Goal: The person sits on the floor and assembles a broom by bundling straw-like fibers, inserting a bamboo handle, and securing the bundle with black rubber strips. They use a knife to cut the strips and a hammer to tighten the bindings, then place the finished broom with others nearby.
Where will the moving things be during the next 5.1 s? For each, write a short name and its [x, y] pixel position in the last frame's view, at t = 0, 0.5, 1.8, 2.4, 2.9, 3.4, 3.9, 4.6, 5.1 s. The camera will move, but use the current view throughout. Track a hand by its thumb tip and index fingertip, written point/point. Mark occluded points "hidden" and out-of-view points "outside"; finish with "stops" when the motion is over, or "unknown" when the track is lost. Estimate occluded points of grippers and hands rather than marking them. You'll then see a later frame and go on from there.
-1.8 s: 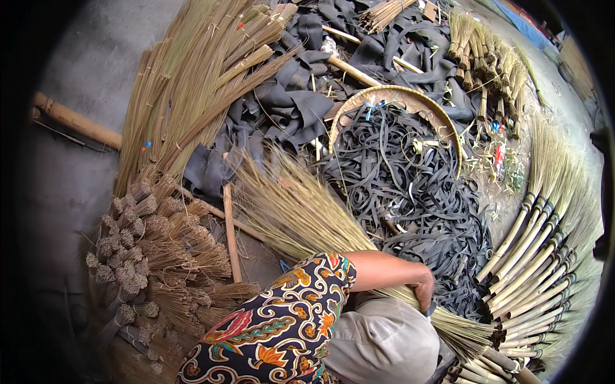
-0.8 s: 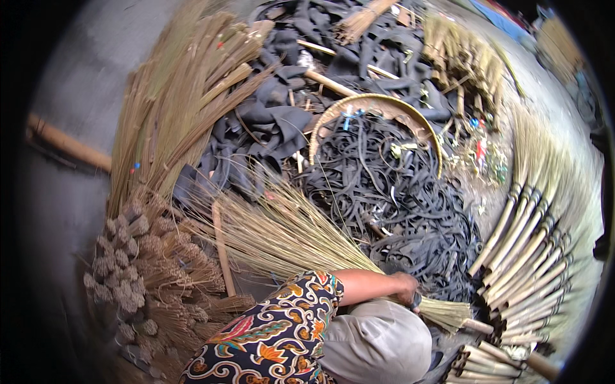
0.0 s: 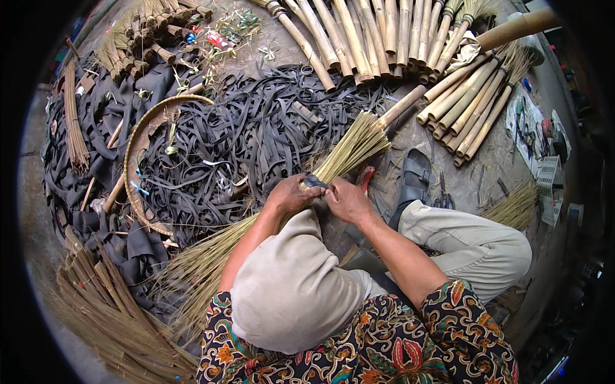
knife with red and white handle: [369, 173] [369, 173] [392, 167] [389, 166] [363, 171] [399, 167] [390, 169] [393, 162] [374, 176]
left hand: [320, 191]/[315, 189] [324, 184]/[310, 180] [315, 194]/[303, 178] [316, 194]/[304, 177] [316, 191]/[304, 175] [322, 198]/[318, 184] [327, 193]/[324, 177] [325, 195]/[318, 185] [321, 192]/[305, 176]
right hand: [326, 192]/[332, 189] [305, 206]/[311, 211] [389, 172]/[394, 177] [385, 171]/[386, 179] [375, 183]/[384, 186] [389, 177]/[391, 185] [388, 183]/[391, 189] [391, 172]/[390, 184] [376, 175]/[382, 188]

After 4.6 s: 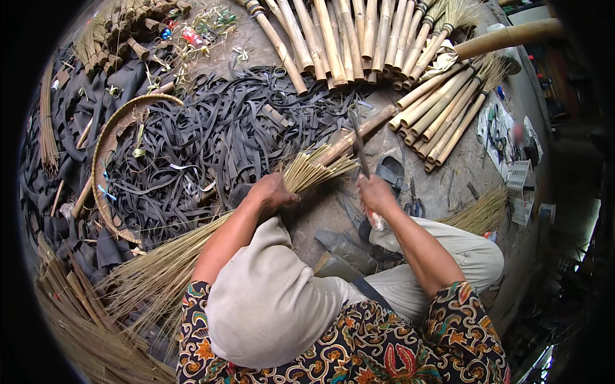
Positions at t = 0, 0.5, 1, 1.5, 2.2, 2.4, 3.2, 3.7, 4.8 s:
knife with red and white handle: [364, 168] [345, 182] [344, 188] [339, 189] [338, 182] [348, 173] [342, 175] [322, 191] [345, 174]
left hand: [294, 202]/[287, 191] [291, 198]/[274, 182] [298, 199]/[292, 189] [301, 197]/[289, 186] [296, 196]/[291, 191] [301, 193]/[295, 188] [297, 196]/[291, 181] [295, 193]/[278, 175] [304, 195]/[292, 178]
right hand: [362, 178]/[360, 190] [346, 181]/[352, 194] [351, 188]/[356, 192] [339, 193]/[342, 205] [347, 185]/[353, 193] [340, 189]/[344, 200] [354, 186]/[358, 187] [330, 200]/[338, 203] [344, 187]/[343, 202]

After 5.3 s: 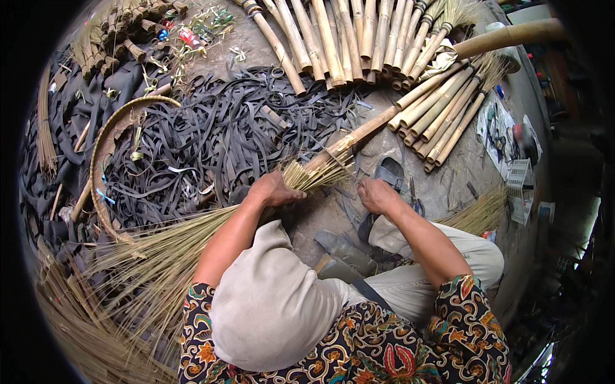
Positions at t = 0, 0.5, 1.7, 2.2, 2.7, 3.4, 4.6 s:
knife with red and white handle: [350, 173] [359, 174] [358, 170] [368, 166] [332, 186] [350, 177] [342, 179]
left hand: [303, 197]/[292, 188] [305, 194]/[295, 179] [298, 194]/[282, 178] [305, 195]/[292, 180] [304, 193]/[280, 175] [305, 192]/[282, 177] [298, 193]/[278, 180]
right hand: [362, 184]/[367, 193] [354, 199]/[362, 194] [353, 191]/[357, 194] [366, 174]/[363, 187] [338, 202]/[342, 205] [354, 195]/[358, 197] [334, 202]/[335, 208]

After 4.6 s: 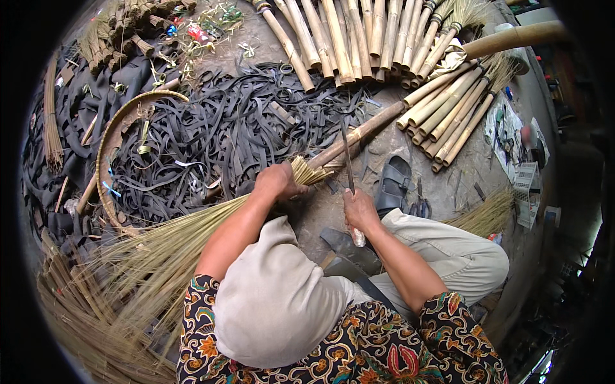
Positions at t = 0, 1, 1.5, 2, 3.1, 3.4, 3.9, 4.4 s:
knife with red and white handle: [350, 177] [324, 191] [322, 195] [329, 191] [331, 191] [332, 188] stops
right hand: [341, 199]/[342, 206] [329, 204]/[334, 208] [326, 207]/[330, 209] [330, 205]/[335, 209] [332, 205]/[337, 209] [335, 199]/[337, 205] [336, 198]/[339, 201] [333, 201]/[336, 205]

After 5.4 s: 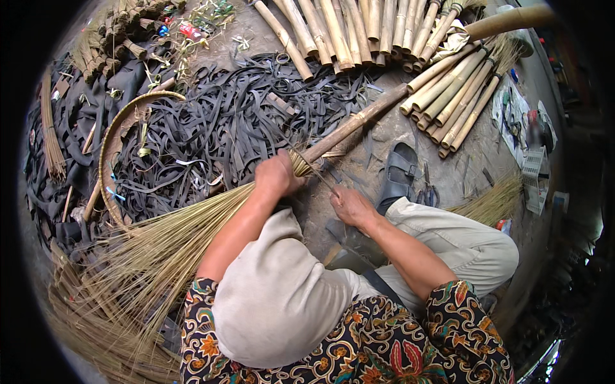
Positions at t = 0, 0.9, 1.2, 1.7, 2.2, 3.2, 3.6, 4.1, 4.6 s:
straw broom with bamboo handle: [276, 177] [278, 176] [277, 176] [275, 177] [276, 178] [268, 195] [265, 190] stops
knife with red and white handle: [325, 181] [330, 176] [330, 169] [326, 171] [322, 176] [346, 168] stops
left hand: [300, 180]/[281, 164] [301, 185]/[294, 176] [299, 184]/[284, 169] [301, 182]/[285, 168] [298, 182]/[281, 170] [304, 196]/[299, 185] [289, 186]/[287, 178] [294, 189]/[287, 179] [298, 188]/[287, 174]
right hand: [331, 193]/[336, 198] [333, 190]/[339, 196] [331, 188]/[337, 194] [330, 187]/[336, 192] [326, 187]/[335, 195] [302, 179]/[281, 154] [303, 181]/[286, 150] [348, 107]/[348, 114] [302, 152]/[315, 156]

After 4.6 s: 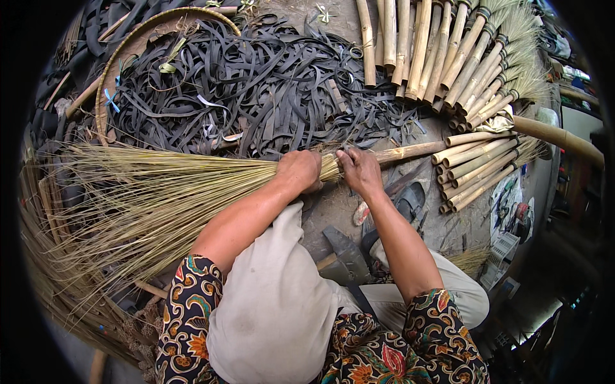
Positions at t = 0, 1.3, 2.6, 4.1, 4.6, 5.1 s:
straw broom with bamboo handle: [286, 173] [279, 175] [286, 174] [285, 167] [285, 205] [289, 176]
black rubber strip: hidden hidden [367, 129] [323, 184] [315, 199] [317, 168]
left hand: [317, 185]/[310, 166] [310, 185]/[303, 174] [311, 173]/[307, 163] [307, 175]/[305, 160] [316, 234]/[318, 218] [310, 186]/[304, 168]
right hand: [338, 153]/[345, 161] [325, 182]/[324, 155] [366, 114]/[360, 108] [330, 214]/[323, 223] [323, 180]/[324, 170] [314, 146]/[333, 147]

